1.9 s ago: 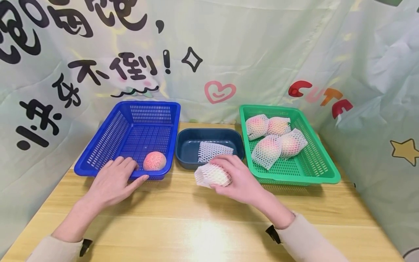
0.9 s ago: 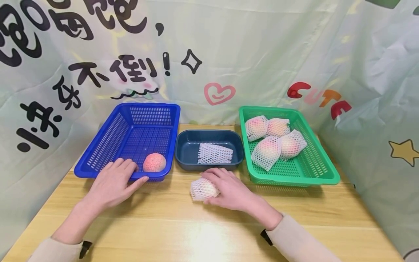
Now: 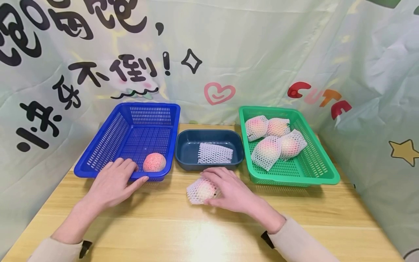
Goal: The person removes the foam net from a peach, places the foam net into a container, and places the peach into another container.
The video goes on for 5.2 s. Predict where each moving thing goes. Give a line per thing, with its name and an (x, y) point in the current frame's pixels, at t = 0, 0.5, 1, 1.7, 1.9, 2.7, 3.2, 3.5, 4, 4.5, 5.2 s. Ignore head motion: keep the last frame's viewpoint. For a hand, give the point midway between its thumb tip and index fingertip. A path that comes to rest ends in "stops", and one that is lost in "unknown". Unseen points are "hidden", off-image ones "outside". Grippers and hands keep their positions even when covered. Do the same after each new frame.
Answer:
white foam net: (202, 191) (207, 194) (207, 194) (207, 194) (207, 194) (207, 194) (207, 194) (207, 194) (207, 194) (211, 193) (212, 194)
left hand: (142, 179) (143, 178) (143, 178) (143, 179) (143, 179) (150, 165) (177, 157) (194, 162) (215, 181) (218, 191) (217, 195)
right hand: (206, 189) (212, 181) (247, 163) (284, 176) stops

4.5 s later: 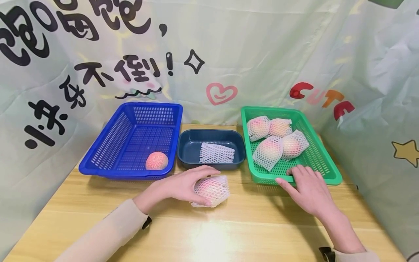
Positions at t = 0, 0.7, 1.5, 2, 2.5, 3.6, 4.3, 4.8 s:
pink peach: (211, 191) (211, 193) (209, 180) (208, 167) (211, 155) (215, 156) (225, 146) (233, 141)
white foam net: (212, 191) (213, 193) (212, 180) (212, 166) (215, 155) (219, 155) (224, 146) (232, 141)
left hand: (219, 190) (218, 194) (217, 181) (217, 169) (220, 158) (223, 160) (220, 145) (210, 142)
right hand: (287, 178) (287, 179) (287, 179) (290, 170) (276, 153) (222, 153) (236, 145) (246, 139)

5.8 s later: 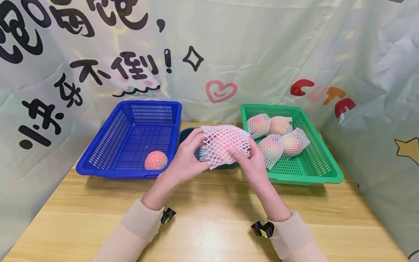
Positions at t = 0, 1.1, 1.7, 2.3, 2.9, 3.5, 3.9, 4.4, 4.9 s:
pink peach: (227, 145) (218, 148) (217, 146) (214, 145) (187, 134) (143, 141) (132, 147) (130, 150) (134, 154)
white foam net: (225, 146) (220, 148) (225, 145) (232, 143) (235, 137) (210, 144) (207, 149) (206, 151) (205, 152)
left hand: (217, 149) (221, 155) (216, 150) (217, 146) (191, 135) (147, 142) (136, 147) (136, 150) (138, 153)
right hand: (237, 141) (230, 144) (237, 142) (244, 139) (247, 135) (224, 140) (221, 142) (215, 149) (213, 153)

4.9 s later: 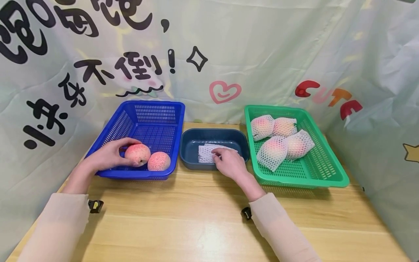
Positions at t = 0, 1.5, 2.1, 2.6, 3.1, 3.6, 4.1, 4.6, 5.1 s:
white foam net: (208, 153) (209, 153) (218, 154) stops
left hand: (141, 154) (135, 137) (140, 151) (146, 170) (153, 175) stops
right hand: (216, 154) (217, 152) (232, 147) (259, 143) (274, 144) (272, 148) stops

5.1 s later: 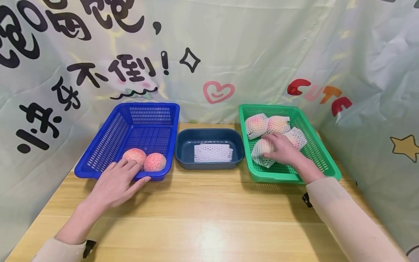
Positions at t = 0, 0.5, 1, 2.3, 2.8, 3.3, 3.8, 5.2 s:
peach wrapped in white foam net: (263, 151) (265, 145) (267, 138) (216, 178) (213, 185) (214, 191) stops
right hand: (266, 146) (270, 138) (271, 131) (216, 173) (213, 181) (212, 187) (210, 190) (263, 165)

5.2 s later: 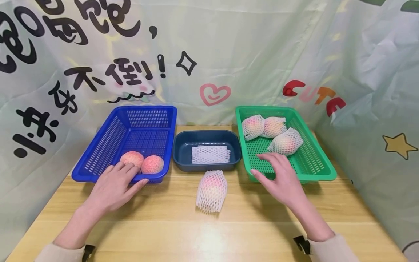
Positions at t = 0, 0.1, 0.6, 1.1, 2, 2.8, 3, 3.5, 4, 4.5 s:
peach wrapped in white foam net: (211, 191) (211, 191) (211, 191) (211, 191) (211, 191) (212, 190) (213, 191) (216, 192) (217, 191) (217, 171)
left hand: (145, 178) (145, 178) (146, 178) (146, 178) (185, 166) (219, 186) (223, 190) (223, 191) (224, 191) (224, 170)
right hand: (259, 165) (263, 168) (276, 179) stops

